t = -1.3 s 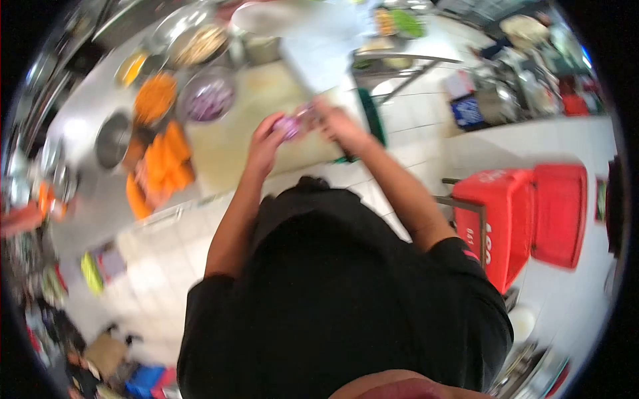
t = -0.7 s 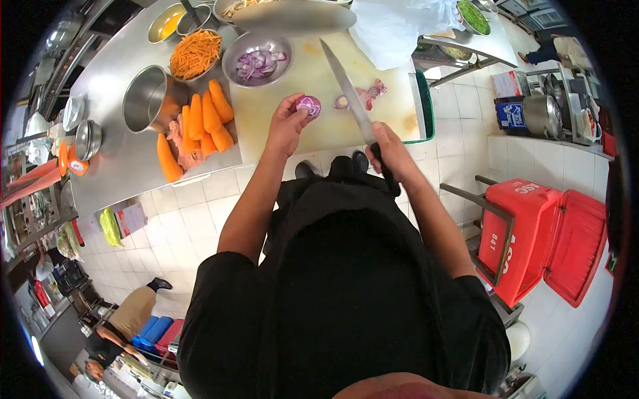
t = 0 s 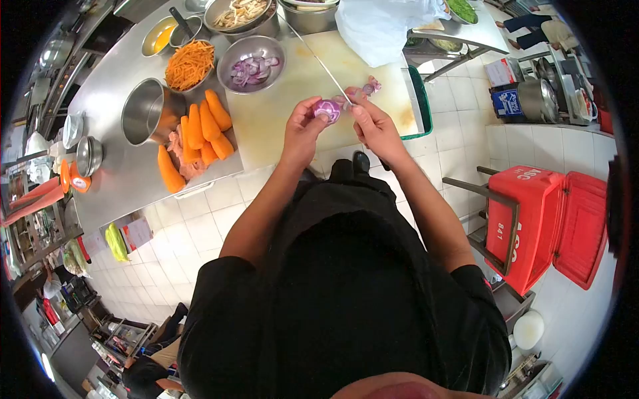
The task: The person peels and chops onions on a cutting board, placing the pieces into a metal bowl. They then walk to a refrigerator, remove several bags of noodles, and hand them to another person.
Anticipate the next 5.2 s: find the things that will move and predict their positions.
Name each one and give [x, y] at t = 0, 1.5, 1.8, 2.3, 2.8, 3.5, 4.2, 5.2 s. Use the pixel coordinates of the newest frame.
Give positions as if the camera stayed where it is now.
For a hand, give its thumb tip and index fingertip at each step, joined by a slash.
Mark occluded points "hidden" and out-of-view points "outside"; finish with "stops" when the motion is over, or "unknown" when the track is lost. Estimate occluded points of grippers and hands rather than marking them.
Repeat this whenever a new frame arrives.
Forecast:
peeled red onion: [326, 111] [304, 122] [277, 125] [280, 122] [288, 109] [290, 107] [290, 107] hidden
black-handled kitchen knife: [341, 92] [356, 104] [353, 118] [383, 132] [383, 135] [369, 93] [369, 93] hidden
onion peels and trimmings: [363, 92] [347, 102] [353, 97] [376, 88] [412, 72] [412, 72] hidden hidden
left hand: [325, 115]/[321, 100] [309, 127]/[302, 109] [282, 126]/[275, 117] [285, 120]/[276, 112] [290, 107]/[285, 100] [319, 133]/[304, 121] [490, 116]/[492, 109] [508, 68]/[505, 68]
right hand: [350, 111]/[345, 105] [352, 93]/[357, 91] [363, 121]/[359, 117] [395, 135]/[388, 144] [402, 158]/[400, 164] [444, 134]/[446, 125] [509, 188]/[507, 182] [548, 164]/[547, 166]

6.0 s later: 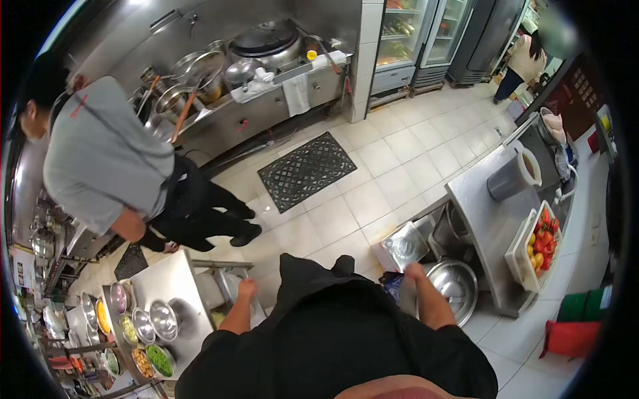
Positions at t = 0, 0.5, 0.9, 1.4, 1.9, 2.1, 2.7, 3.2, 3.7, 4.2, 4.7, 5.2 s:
glass refrigerator door: [446, 30] [446, 30] [446, 30] [446, 30] [446, 30] [446, 30] [446, 30] [434, 31] [467, 25] [446, 13] [445, 8] [453, 6]
left hand: [254, 281]/[257, 283] [292, 188]/[288, 191] [346, 99]/[344, 100] [382, 103]/[380, 104] [415, 72]/[413, 73] [426, 58]/[424, 59] [442, 82]/[440, 85] [458, 86]/[455, 88] [471, 61]/[465, 62] [475, 52]/[471, 52] [465, 59]/[460, 60] [469, 75]/[466, 81]
right hand: [401, 271]/[405, 274] [392, 182]/[390, 187] [413, 185]/[413, 190] [458, 125]/[458, 127] [472, 106]/[471, 107] [480, 101]/[479, 104] [473, 13]/[472, 14] [477, 17]/[473, 17] [497, 38]/[497, 33] [487, 36]/[483, 30] [455, 9]/[456, 9] [446, 1]/outside

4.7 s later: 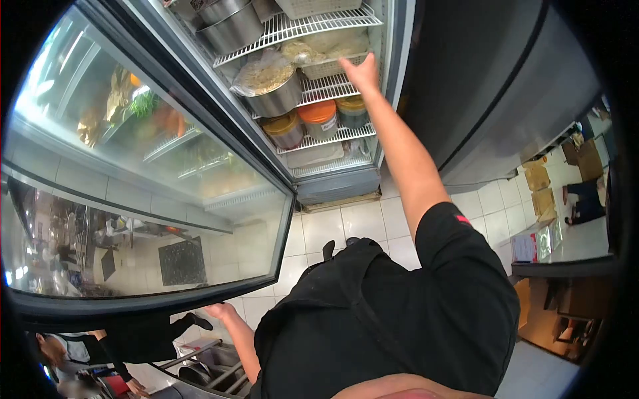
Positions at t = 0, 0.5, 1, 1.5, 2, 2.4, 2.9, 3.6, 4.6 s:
plastic-covered metal pot of noodles: [270, 85] [270, 85] [270, 85] [270, 85] [265, 90] [263, 89] [262, 89] [288, 208] [216, 389]
left hand: [200, 296]/[202, 288] [257, 296]/[261, 295] [272, 221]/[271, 217] [261, 156]/[263, 152] [255, 165]/[259, 160] [246, 150]/[250, 144] [262, 203]/[264, 198] [307, 306]/[306, 301] [376, 379]/[374, 377]
right hand: [339, 61]/[366, 52] [328, 31]/[335, 13] [330, 37]/[336, 21] [291, 98]/[299, 70] [276, 94]/[286, 80] [282, 77]/[308, 74] [272, 84]/[272, 89] [315, 191]/[307, 194] [217, 384]/[218, 378]

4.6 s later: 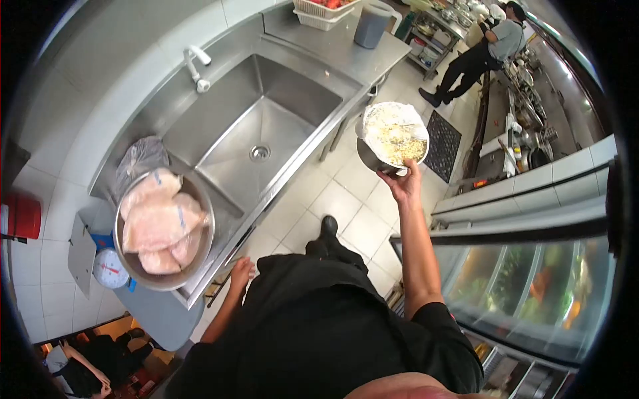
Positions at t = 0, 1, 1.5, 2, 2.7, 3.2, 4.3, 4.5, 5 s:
plastic-covered metal pot of noodles: [392, 138] [376, 43] stops
small clear bag of noodles: [489, 397] [489, 397] [489, 397] [489, 397] [475, 390] stops
left hand: [250, 262]/[250, 258] [286, 216]/[286, 213] [310, 239]/[312, 236] [367, 288]/[367, 281] [472, 395]/[470, 394] outside stops
right hand: [407, 159]/[400, 153] [366, 185]/[371, 184] [460, 381]/[461, 385] outside outside outside outside outside outside

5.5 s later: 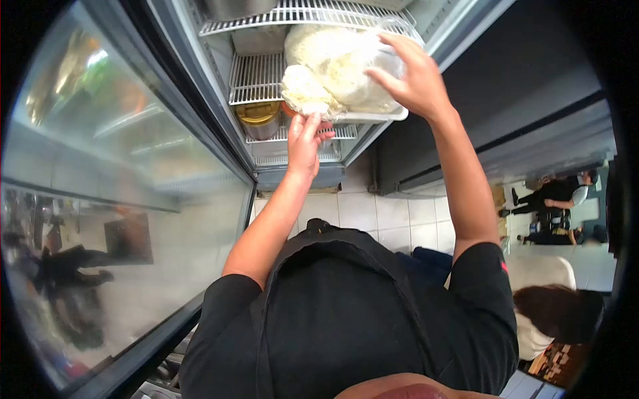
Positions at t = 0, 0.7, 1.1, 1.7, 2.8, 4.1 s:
white plastic basket: [357, 112] [353, 115] [363, 120] [343, 127] [297, 119] [350, 79]
large clear bag of noodles: [357, 72] [353, 71] [353, 70] [367, 51] [358, 72] [427, 218]
small clear bag of noodles: [307, 91] [306, 95] [299, 108] [292, 120] [288, 152] [311, 56]
left hand: [315, 113]/[319, 110] [309, 118]/[314, 111] [305, 129]/[309, 115] [306, 134]/[305, 119] [285, 154]/[292, 139] [311, 77]/[305, 70]
right hand: [373, 68]/[383, 36] [362, 33]/[359, 30] [371, 17]/[374, 9] [361, 60]/[365, 55] [413, 24]/[422, 16] [478, 206]/[490, 200]

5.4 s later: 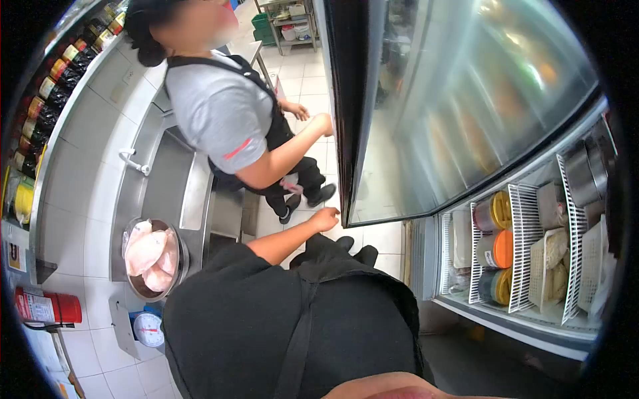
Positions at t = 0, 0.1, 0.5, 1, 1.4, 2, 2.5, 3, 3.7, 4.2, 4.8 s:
glass refrigerator door: [459, 110] [459, 110] [472, 120] [461, 203] [512, 275] [512, 275] hidden hidden hidden hidden hidden
plastic-covered metal pot of noodles: hidden hidden [216, 76] [216, 76] [216, 76] [216, 76] [214, 74] [201, 77] [187, 74] stops
large clear bag of noodles: hidden hidden hidden hidden hidden [347, 165] [258, 65] [213, 49] [213, 45] [216, 51] [215, 50]
left hand: [336, 220]/[338, 212] [336, 214]/[335, 200] [343, 212]/[344, 192] [316, 231]/[331, 217] [263, 128]/[265, 126] [209, 81]/[211, 84] [202, 82]/[204, 83] [186, 86]/[187, 87] [212, 55]/[205, 55] [215, 54]/[208, 55] [219, 50]/[212, 49]
right hand: [394, 308]/[395, 308] [395, 307]/[395, 307] [383, 296]/[383, 296] [343, 248]/[344, 248] [337, 232]/[338, 232] [340, 180]/[340, 181] [270, 58]/[269, 59] [223, 37]/[221, 37] [218, 44]/[212, 43] [222, 31]/[221, 31] [215, 25]/[217, 24]

